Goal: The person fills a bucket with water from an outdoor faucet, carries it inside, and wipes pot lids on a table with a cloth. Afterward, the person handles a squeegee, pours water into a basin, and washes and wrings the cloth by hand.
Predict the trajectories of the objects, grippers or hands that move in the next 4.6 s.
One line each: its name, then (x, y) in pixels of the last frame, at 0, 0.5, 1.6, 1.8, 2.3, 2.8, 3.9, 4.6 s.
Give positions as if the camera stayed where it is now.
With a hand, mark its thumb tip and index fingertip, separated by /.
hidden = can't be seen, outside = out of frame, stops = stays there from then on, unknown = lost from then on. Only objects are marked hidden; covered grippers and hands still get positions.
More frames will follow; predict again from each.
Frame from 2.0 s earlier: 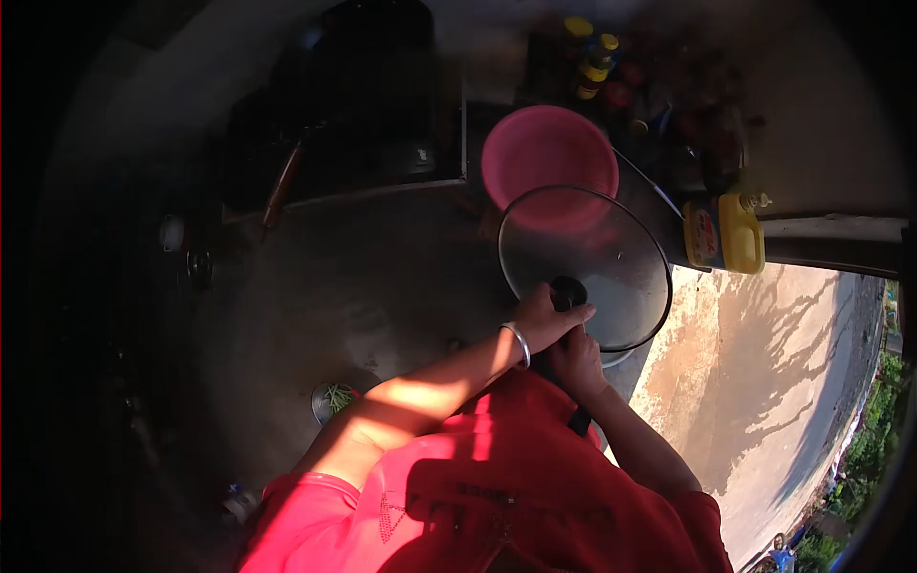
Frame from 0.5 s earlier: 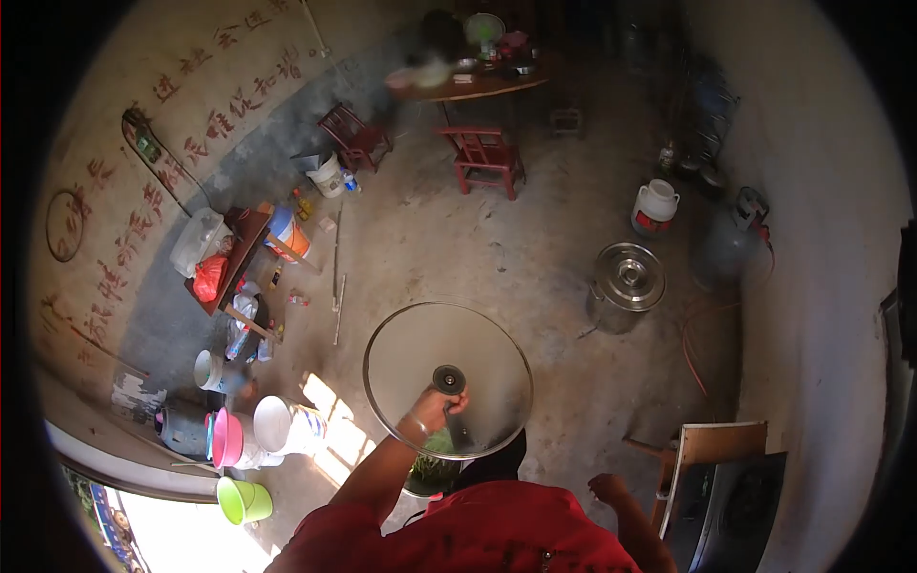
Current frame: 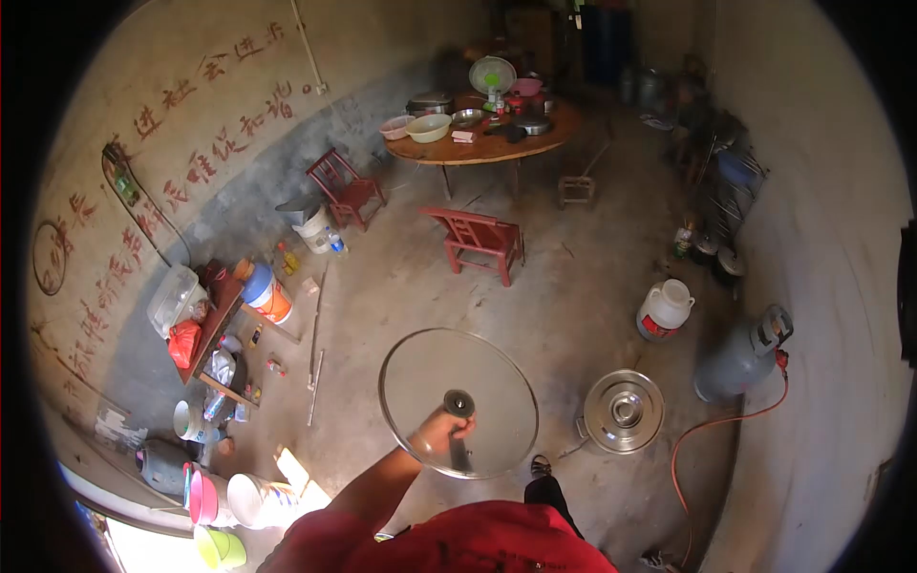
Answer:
glass pot lid with black handle: (458, 403) (436, 272) (474, 161) (485, 148) (502, 137) (510, 145) (502, 133) (497, 134)
dark wiping cloth: (504, 132) (504, 132) (504, 132) (504, 132) (504, 132) (504, 132) (492, 144) (484, 143)
left hand: (462, 425)/(467, 420) (447, 284)/(446, 278) (483, 164)/(483, 164) (492, 149)/(493, 150) (509, 138)/(507, 137) (515, 144)/(514, 144) (509, 134)/(495, 142) (505, 136)/(493, 142)
right hand: (595, 543)/(593, 546) (622, 351)/(621, 356) (589, 182)/(592, 187) (577, 168)/(581, 171) (548, 137)/(548, 138) (509, 128)/(503, 122) (497, 140)/(492, 141) (490, 141)/(483, 140)

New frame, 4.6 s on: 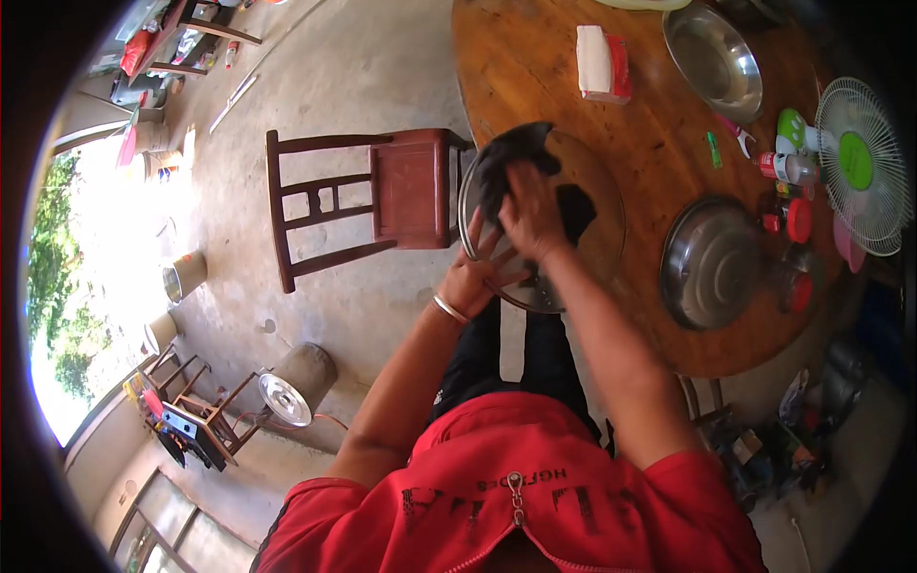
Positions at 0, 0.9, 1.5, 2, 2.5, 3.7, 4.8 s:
glass pot lid with black handle: (543, 222) (570, 227) (593, 247) (582, 238) (581, 243) (573, 244) (608, 199)
dark wiping cloth: (516, 169) (547, 254) (564, 211) (620, 211) (579, 267) (636, 220) (637, 236)
left hand: (498, 274)/(492, 217) (498, 220)/(521, 221) (540, 268)/(544, 250) (524, 247)/(516, 230) (531, 266)/(519, 223) (535, 242)/(526, 216) (560, 225)/(550, 212)
right hand: (509, 201)/(515, 169) (548, 304)/(544, 282) (557, 241)/(561, 220) (615, 224)/(637, 210) (599, 231)/(612, 229) (639, 193)/(650, 186) (619, 269)/(631, 246)

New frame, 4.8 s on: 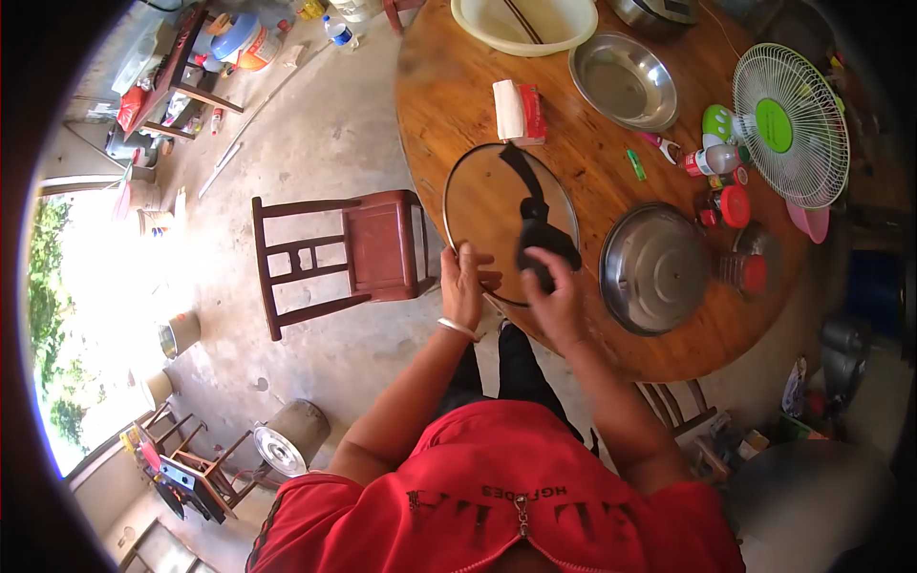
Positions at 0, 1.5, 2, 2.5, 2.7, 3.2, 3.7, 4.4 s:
glass pot lid with black handle: (512, 223) (481, 235) (480, 246) (479, 264) (482, 252) (501, 256) stops
dark wiping cloth: (546, 251) (518, 169) (472, 273) (512, 225) (454, 240) (475, 242) (505, 267) (551, 307)
left hand: (470, 250)/(468, 243) (415, 234)/(436, 254) (420, 247)/(445, 260) (434, 258)/(454, 273) (411, 252)/(451, 248) (429, 256)/(455, 260) (433, 256)/(450, 274) (428, 252)/(444, 270)
right hand: (524, 277)/(531, 257) (507, 181)/(493, 165) (467, 289)/(460, 262) (471, 170)/(481, 169) (431, 260)/(425, 233) (457, 258)/(458, 230) (500, 227)/(510, 202) (570, 278)/(568, 255)

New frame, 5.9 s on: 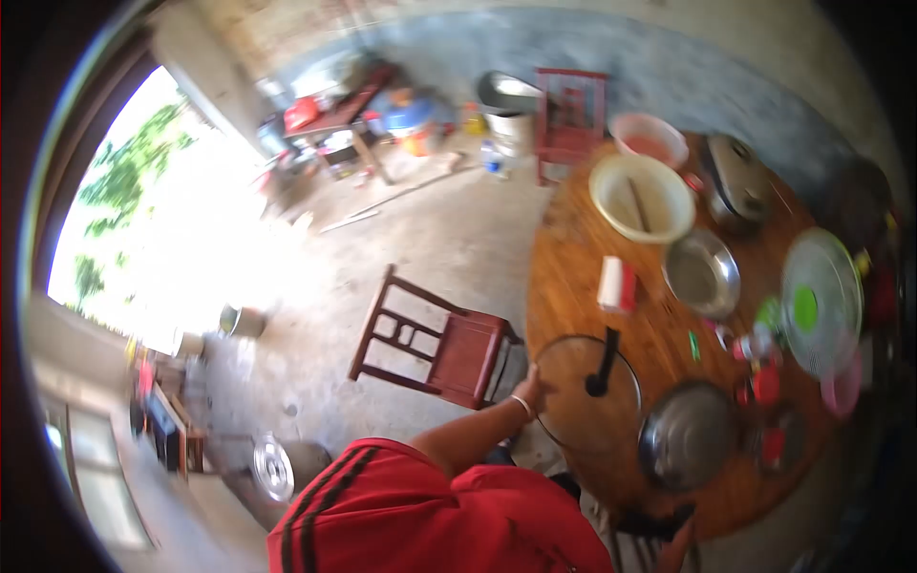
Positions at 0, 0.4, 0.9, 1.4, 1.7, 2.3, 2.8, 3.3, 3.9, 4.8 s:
glass pot lid with black handle: (587, 393) (604, 401) (522, 422) (441, 425) (512, 408) (613, 365) (629, 354) stops
dark wiping cloth: (656, 524) (635, 492) (606, 449) (572, 399) (594, 486) (682, 522) (717, 484) (634, 510) (723, 494) (702, 498)
left hand: (535, 366)/(555, 387) (545, 388)/(568, 401) (454, 403)/(481, 418) (382, 421)/(407, 433) (445, 390)/(465, 406) (552, 368)/(575, 376) (590, 379)/(578, 379) (526, 483)/(535, 471) (432, 505)/(431, 501) outside
right hand: (693, 511)/(687, 504) (666, 494)/(674, 489) (601, 461)/(626, 447) (570, 419)/(572, 389) (595, 504)/(606, 477) (689, 527)/(712, 523) (720, 493)/(744, 492) (638, 527)/(663, 527) (700, 521)/(698, 526) outside

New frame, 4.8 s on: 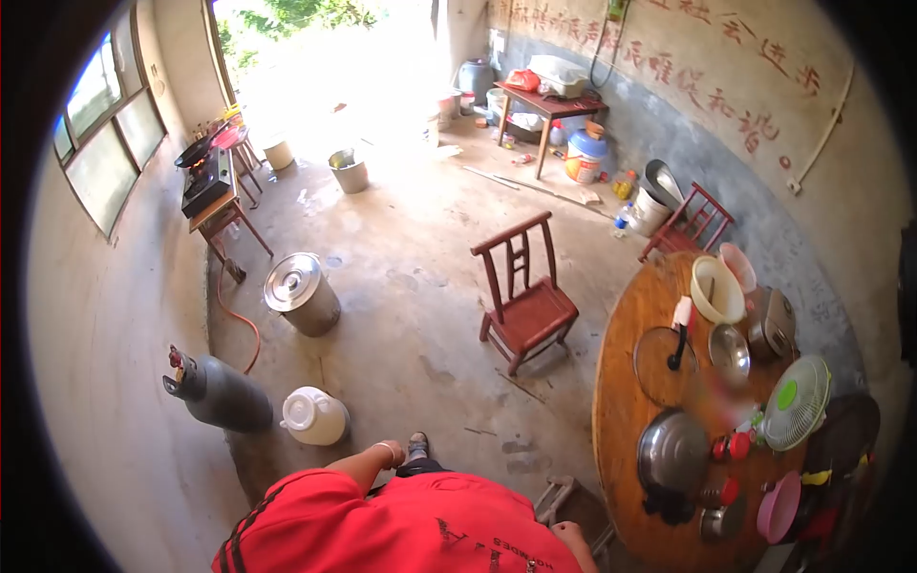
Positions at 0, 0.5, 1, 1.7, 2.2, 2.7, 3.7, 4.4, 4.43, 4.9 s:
long-handled white floor squeegee: (542, 191) (542, 191) (542, 191) (542, 191) (542, 191) (542, 191) (525, 195) (502, 152) (503, 147) (511, 109)
left hand: (398, 465)/(393, 465) (322, 388)/(321, 386) (311, 353)/(310, 352) (338, 205)/(339, 208) (429, 147)/(429, 150) (452, 139)/(451, 143) (487, 137)/(486, 138) (490, 133)/(484, 136) (490, 131)/(483, 136) (479, 105)/(474, 107)
right hand: (555, 525)/(554, 530) (465, 401)/(467, 403) (436, 288)/(439, 292) (456, 196)/(457, 199) (516, 167)/(516, 172) (527, 140)/(527, 143) (517, 178)/(517, 178) (498, 135)/(501, 136) (498, 130)/(501, 131) (503, 92)/(507, 95)

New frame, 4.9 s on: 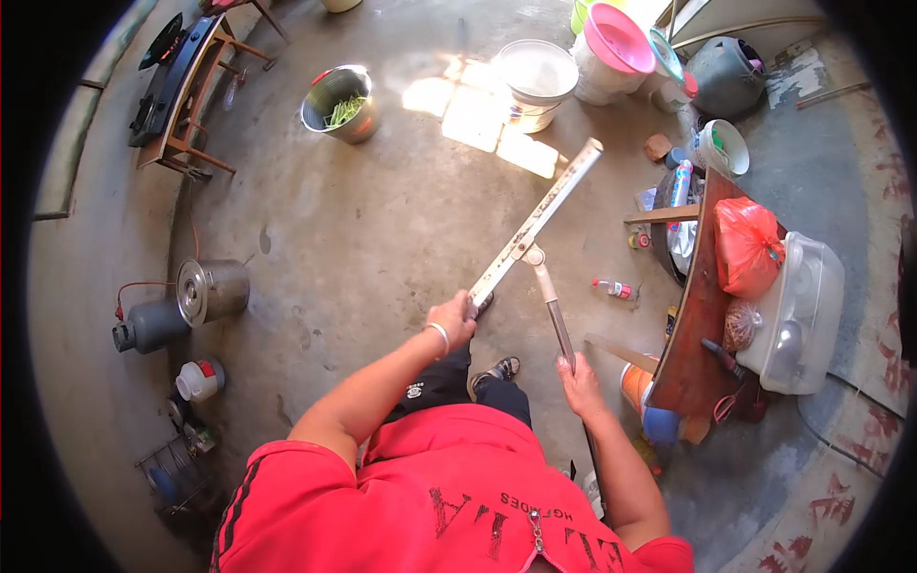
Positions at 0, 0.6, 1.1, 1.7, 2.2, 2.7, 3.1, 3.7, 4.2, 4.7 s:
long-handled white floor squeegee: (569, 358) (554, 399) (559, 378) (634, 278) (693, 200) (743, 162) (785, 151) (822, 124) (848, 128) (858, 113)
left hand: (473, 320)/(465, 304) (424, 334)/(420, 303) (380, 365)/(378, 367) (346, 315)/(346, 314) (407, 266)/(405, 266) (527, 147)/(521, 152) (614, 62)/(608, 66) (784, 108)/(776, 108) (814, 112)/(800, 112) (786, 81)/(788, 75)
right hand: (563, 362)/(570, 367) (540, 407)/(544, 410) (545, 390)/(551, 395) (621, 281)/(627, 286) (683, 191)/(691, 196) (745, 148)/(743, 150) (782, 126)/(782, 127) (812, 83)/(812, 83) (834, 96)/(837, 105) (846, 81)/(842, 87)

